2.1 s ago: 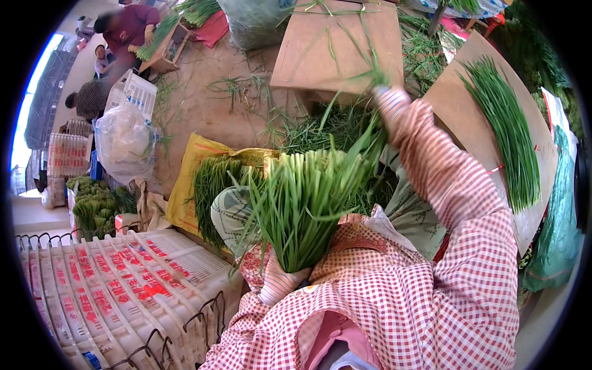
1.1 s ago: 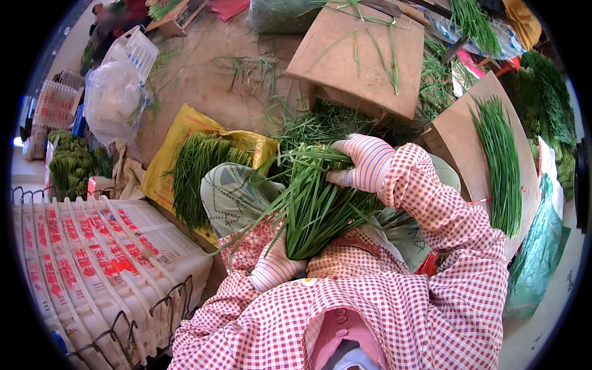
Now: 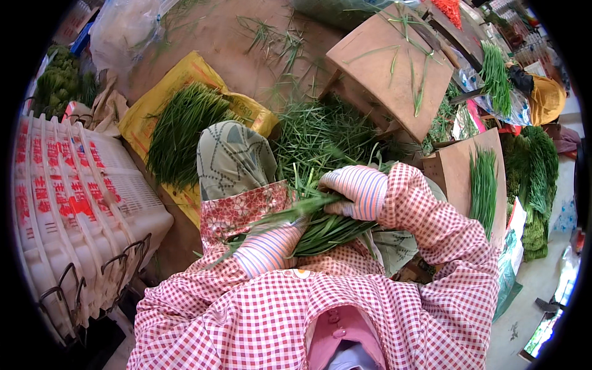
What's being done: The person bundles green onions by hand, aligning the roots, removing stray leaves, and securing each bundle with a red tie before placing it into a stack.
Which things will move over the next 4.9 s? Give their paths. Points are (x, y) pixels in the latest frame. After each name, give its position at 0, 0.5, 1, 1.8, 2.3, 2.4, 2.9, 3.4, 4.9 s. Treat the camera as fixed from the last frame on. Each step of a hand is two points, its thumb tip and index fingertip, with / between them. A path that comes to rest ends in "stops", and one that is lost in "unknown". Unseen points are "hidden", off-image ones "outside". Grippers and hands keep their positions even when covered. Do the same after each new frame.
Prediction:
large bunch of green onions: (326, 222) (336, 221) (335, 219) (328, 222) (322, 196) (321, 196) (300, 188) (313, 193) (294, 180)
handful of stray leaves: (303, 207) (359, 124) (341, 153) (354, 124) (394, 123) (351, 154) (305, 150) (312, 160) (372, 158)
left hand: (301, 248)/(309, 209) (289, 254)/(320, 218) (289, 258)/(307, 221) (293, 260)/(311, 246) (286, 262)/(305, 223) (292, 261)/(307, 221) (281, 200)/(298, 198) (293, 214)/(300, 206) (279, 256)/(282, 222)
right hand: (333, 211)/(327, 192) (371, 149)/(367, 136) (369, 164)/(366, 156) (353, 155)/(341, 156) (399, 156)/(396, 136) (366, 182)/(367, 157) (334, 181)/(338, 146) (337, 176)/(343, 146) (353, 200)/(377, 151)

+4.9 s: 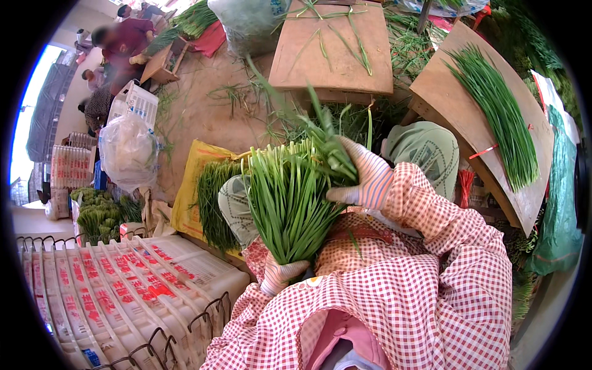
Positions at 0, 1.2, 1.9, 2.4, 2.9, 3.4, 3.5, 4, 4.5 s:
large bunch of green onions: (291, 199) (301, 204) (312, 210) (322, 206) (325, 213) (321, 222) (321, 217) (308, 209) (304, 202)
handful of stray leaves: (328, 146) (308, 140) (286, 151) hidden hidden hidden hidden hidden hidden
left hand: (308, 265)/(302, 236) (309, 262)/(300, 238) (306, 258)/(300, 241) (306, 256)/(300, 241) (308, 259)/(303, 244) (304, 266)/(301, 251) stops
right hand: (334, 190)/(332, 137) (332, 150)/(330, 146) (311, 176)/(311, 160) (334, 139)/(331, 130) (304, 174)/(304, 167) (299, 178)/(294, 178) (310, 162)/(306, 163) (327, 164)/(324, 161) (347, 137)/(343, 132)

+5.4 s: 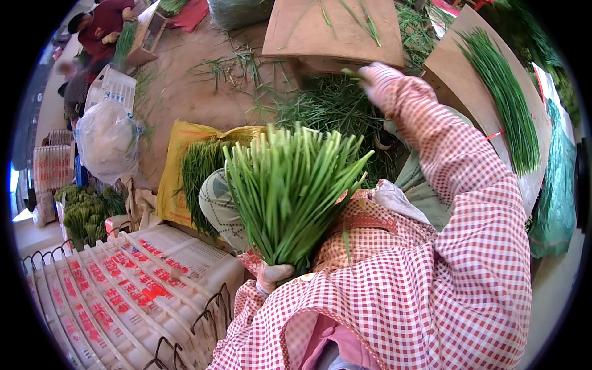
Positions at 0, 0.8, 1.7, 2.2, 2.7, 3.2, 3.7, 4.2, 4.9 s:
large bunch of green onions: (291, 194) (299, 181) (362, 198) (334, 186) (335, 204) (337, 193) (328, 195) (318, 195) (315, 194)
small tuft of stray leaves: hidden hidden hidden hidden hidden (306, 81) (350, 158) (349, 93) (324, 145)
left hand: (302, 271)/(296, 242) (288, 261)/(272, 226) (293, 244)/(303, 195) (331, 226)/(321, 185) (335, 231)/(320, 191) (324, 225)/(310, 193) (310, 219)/(306, 200) (303, 221)/(294, 203) (306, 221)/(292, 203)
right hand: (363, 93)/(359, 83) (330, 119)/(291, 127) (359, 124)/(331, 132) (375, 63)/(367, 62) (337, 190)/(321, 169) (327, 93)/(326, 102) (370, 171)/(362, 147) (371, 107)/(372, 103) (348, 171)/(343, 158)

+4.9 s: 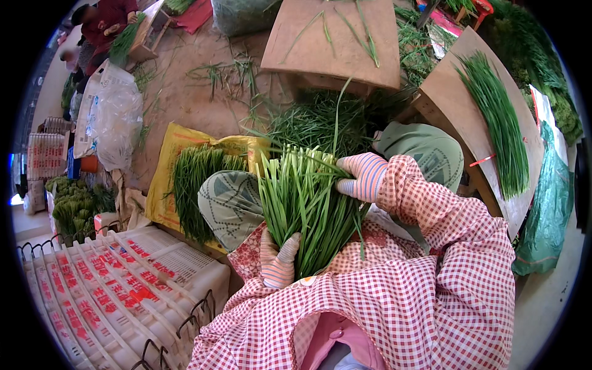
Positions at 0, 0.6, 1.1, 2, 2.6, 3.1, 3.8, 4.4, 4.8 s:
large bunch of green onions: (307, 208) (312, 203) (310, 205) (312, 196) (312, 198) (313, 195) (313, 189) (324, 190) (322, 193)
small tuft of stray leaves: (319, 161) (335, 117) (319, 153) (306, 145) hidden hidden hidden hidden hidden
left hand: (297, 234)/(284, 215) (298, 232)/(286, 215) (300, 229)/(287, 211) (307, 222)/(288, 206) (306, 224)/(288, 209) (306, 220)/(290, 206) (309, 221)/(290, 206) (318, 238)/(299, 207) (317, 233)/(298, 205)
right hand: (341, 188)/(336, 175) (343, 145)/(332, 133) (334, 173)/(324, 155) (331, 177)/(321, 171) (330, 182)/(322, 172) (329, 173)/(320, 170) (319, 158)/(321, 160) (307, 155)/(302, 161) (289, 146)/(287, 153)

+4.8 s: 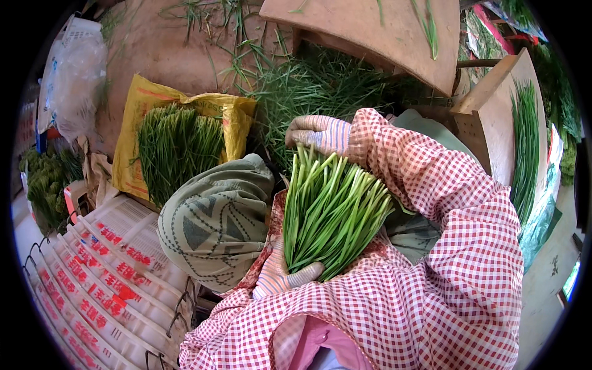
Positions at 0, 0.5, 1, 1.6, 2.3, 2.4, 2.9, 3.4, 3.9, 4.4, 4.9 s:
large bunch of green onions: (328, 213) hidden hidden hidden (316, 210) (315, 209) (308, 217) (309, 241) (301, 240) (301, 245) (299, 240)
right hand: (289, 138)/(284, 145) (357, 66)/(364, 57) (315, 139)/(314, 134) (327, 157)/(318, 150) (317, 157)/(311, 150) (315, 150)/(309, 144) (348, 135)/(340, 126) (359, 233)/(360, 216) (347, 244)/(345, 193) (336, 240)/(330, 198) (331, 235)/(327, 189)

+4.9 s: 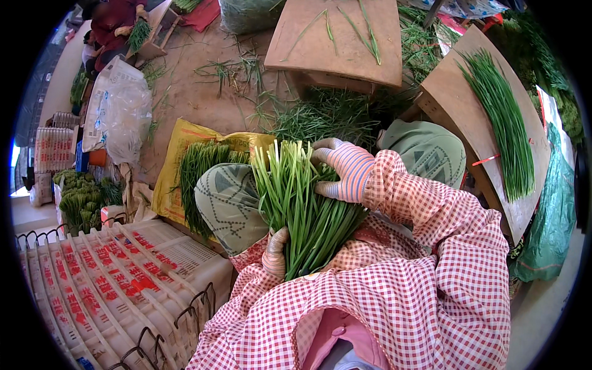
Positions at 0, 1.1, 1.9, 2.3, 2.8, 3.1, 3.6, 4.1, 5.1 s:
large bunch of green onions: (303, 211) (312, 204) (313, 190) (311, 189) (311, 188) (310, 191) (308, 191) (306, 187) (306, 196)
left hand: (285, 230)/(296, 215) (294, 225)/(296, 207) (294, 214)/(297, 202) (297, 212)/(298, 197) (293, 208)/(294, 198) (290, 207)/(294, 202) (289, 222)/(286, 204) (307, 231)/(298, 206) (301, 254)/(306, 211)
right hand: (322, 189)/(315, 157) (320, 186)/(305, 162) (349, 91)/(343, 92) (310, 163)/(305, 162) (318, 163)/(312, 162) (312, 156)/(315, 159) (352, 104)/(362, 89) (356, 134)/(348, 121) (377, 181)/(371, 184)

